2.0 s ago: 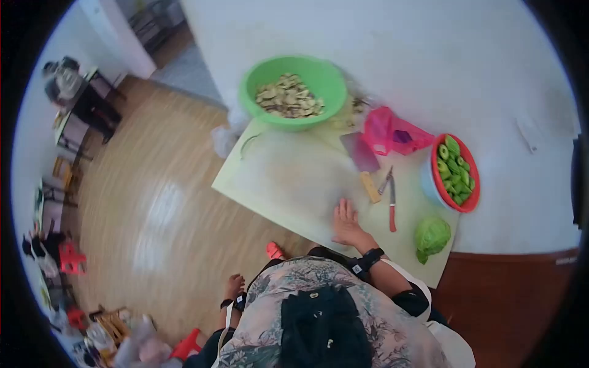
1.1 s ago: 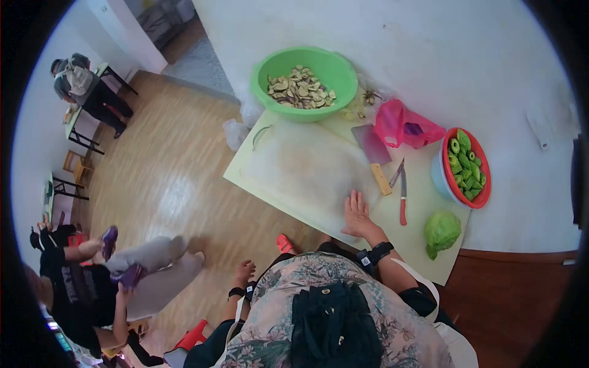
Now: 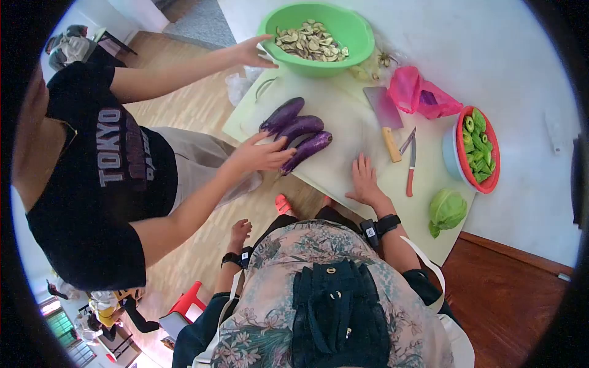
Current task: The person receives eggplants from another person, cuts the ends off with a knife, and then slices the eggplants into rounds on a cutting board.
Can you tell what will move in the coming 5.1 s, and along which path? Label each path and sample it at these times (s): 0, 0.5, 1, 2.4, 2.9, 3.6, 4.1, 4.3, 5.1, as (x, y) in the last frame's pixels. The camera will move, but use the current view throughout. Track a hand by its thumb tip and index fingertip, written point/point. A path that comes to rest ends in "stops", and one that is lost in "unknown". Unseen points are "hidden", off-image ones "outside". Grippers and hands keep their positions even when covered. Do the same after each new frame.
long purple eggplant: (308, 150) (308, 150) (308, 150) (332, 142) (329, 143) (331, 143) (343, 137) (341, 142) (324, 117)
curved purple eggplant: (300, 127) (300, 127) (300, 127) (306, 126) (286, 86) (296, 89) (290, 91) stops
small knife with red handle: (411, 167) (411, 167) (411, 167) (411, 167) (411, 167) (411, 167) (411, 167) (418, 160) (421, 182)
left hand: (249, 223)/(248, 220) (256, 191)/(254, 183) (284, 156)/(279, 137) (295, 140)/(292, 124) (280, 96)/(275, 89) (291, 109)/(293, 91) (325, 143)/(330, 126) (329, 155)/(336, 133) (311, 106)/(334, 121)

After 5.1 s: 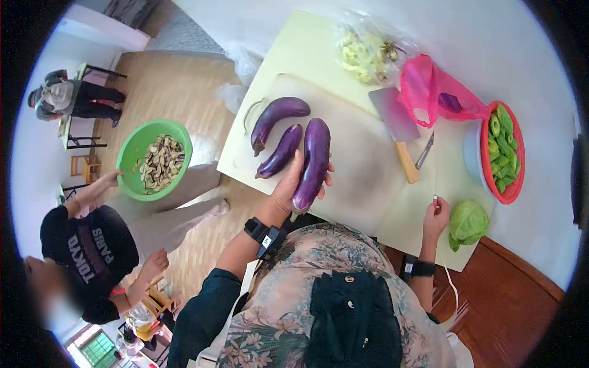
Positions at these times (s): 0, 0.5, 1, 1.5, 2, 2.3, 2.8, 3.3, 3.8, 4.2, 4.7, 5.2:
long purple eggplant: (314, 164) (307, 172) (300, 176) (298, 178) (297, 181) (295, 181) (290, 176) (298, 177) (301, 177) (304, 176) (308, 177) (308, 178)
small knife with red handle: (435, 196) (323, 157) (316, 165) (322, 167) (324, 163) (325, 158) (323, 153) (322, 156) (327, 153) (322, 161) stops
left hand: (297, 148)/(330, 155) (284, 147)/(323, 154) (277, 146)/(318, 178) (277, 151)/(312, 185) (282, 153)/(310, 190) (278, 152)/(308, 187) (274, 149)/(304, 180) (283, 148)/(312, 181) (287, 146)/(313, 182) (285, 146)/(318, 178) (293, 146)/(325, 166) (293, 149)/(323, 166)
right hand: (432, 203)/(436, 198) (343, 170)/(335, 153) (335, 176)/(323, 162) (340, 177)/(330, 162) (343, 175)/(333, 158) (337, 170)/(330, 156) (335, 169)/(328, 151) (335, 170)/(327, 154) (341, 166)/(333, 149) (334, 174)/(330, 156) (333, 174)/(332, 159) (332, 177)/(330, 162)

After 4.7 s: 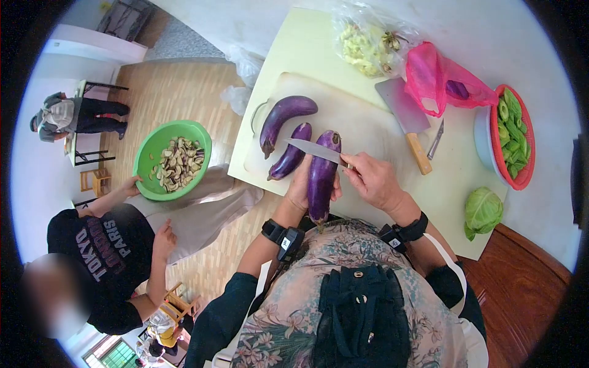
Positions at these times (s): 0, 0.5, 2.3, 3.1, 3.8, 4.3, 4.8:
long purple eggplant: (322, 177) (322, 178) (345, 159) (343, 162) (346, 156) (342, 159) hidden
small knife with red handle: (338, 158) (337, 161) (393, 167) stops
red colander of bitter melon pieces: (513, 136) (513, 136) (511, 138) (520, 145) (536, 138) (510, 76) hidden
left hand: (304, 147)/(339, 165) (305, 149)/(337, 165) (354, 164)/(340, 157) (350, 165)/(338, 155) (351, 157)/(340, 148) (361, 163)/(344, 148) (456, 181)/(449, 152)
right hand: (347, 172)/(346, 157) (347, 175)/(344, 160) (499, 169)/(509, 162) (511, 182)/(515, 185) (534, 197)/(535, 192) (513, 161)/(512, 133) (530, 159)/(523, 126)

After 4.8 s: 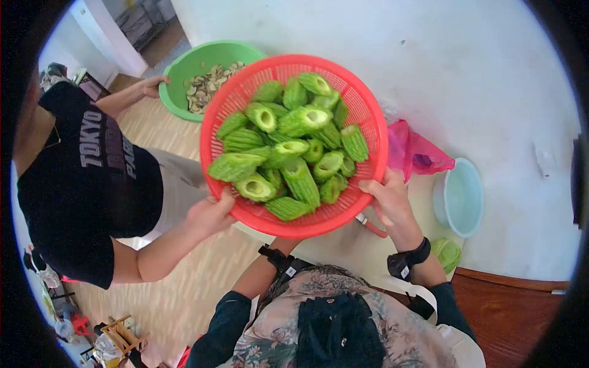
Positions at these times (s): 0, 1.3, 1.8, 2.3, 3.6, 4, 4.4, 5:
long purple eggplant: hidden (339, 221) (326, 219) (337, 220) (342, 226) (342, 226) (345, 230) (348, 220)
small knife with red handle: (364, 223) (370, 217) (373, 211) (363, 214) (371, 208) (371, 208) (369, 205) (387, 193)
red colander of bitter melon pieces: (294, 146) (212, 190) (212, 190) (212, 190) (212, 190) (212, 190) hidden hidden
left hand: (330, 217)/(327, 196) (330, 195)/(358, 209) (320, 193)/(336, 212) (331, 193)/(347, 211) (339, 201)/(350, 219) (340, 200)/(350, 218) (347, 205)/(354, 221) (342, 194)/(361, 213)
right hand: (361, 183)/(358, 161) (370, 226)/(373, 216) (374, 222)/(375, 220) (366, 221)/(368, 211) (371, 216)/(375, 211) (371, 216)/(376, 203) (370, 214)/(370, 201) (393, 206)/(388, 195)

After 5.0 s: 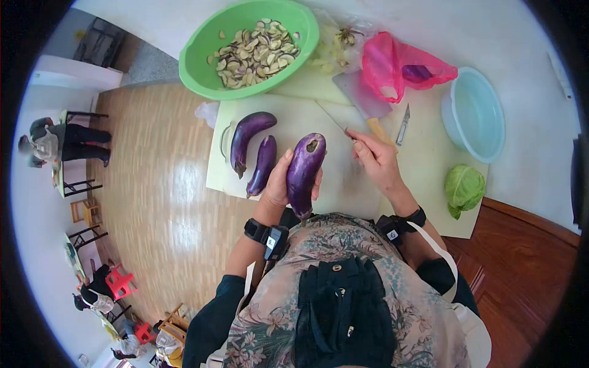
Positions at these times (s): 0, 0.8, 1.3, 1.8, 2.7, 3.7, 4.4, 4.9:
small knife with red handle: (345, 130) (328, 152) (326, 155) (328, 148) (333, 155) (329, 152) (329, 152) (325, 143)
left hand: (287, 147)/(320, 160) (296, 146)/(315, 158) (306, 150)/(317, 162) stops
right hand: (357, 144)/(348, 130) (331, 161)/(333, 151) (338, 166)/(338, 163) (338, 160)/(339, 155) (344, 169)/(346, 167) (339, 164)/(340, 161) (346, 173)/(335, 152) (343, 164)/(331, 144)

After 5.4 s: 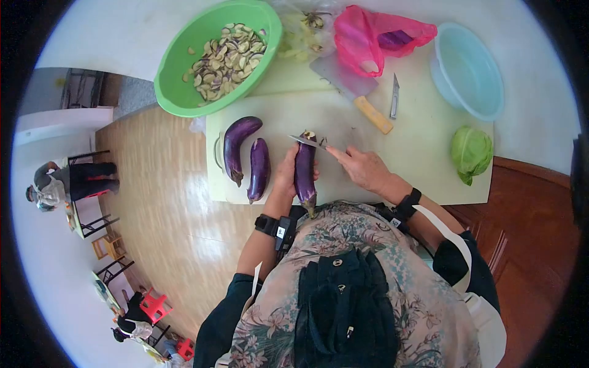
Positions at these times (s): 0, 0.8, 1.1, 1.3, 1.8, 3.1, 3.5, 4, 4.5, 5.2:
small knife with red handle: (323, 147) (312, 136) (320, 142) (320, 141) (321, 137) (332, 147) (330, 147) (318, 142) (316, 140) (324, 131)
right hand: (347, 165)/(330, 148) (332, 152)/(315, 136) (339, 159)/(325, 142) (342, 158)/(327, 142) (332, 150)/(322, 135) (352, 164)/(339, 147) (351, 163)/(337, 147) (342, 159)/(326, 142) (337, 158)/(322, 142) (334, 142)/(325, 128)

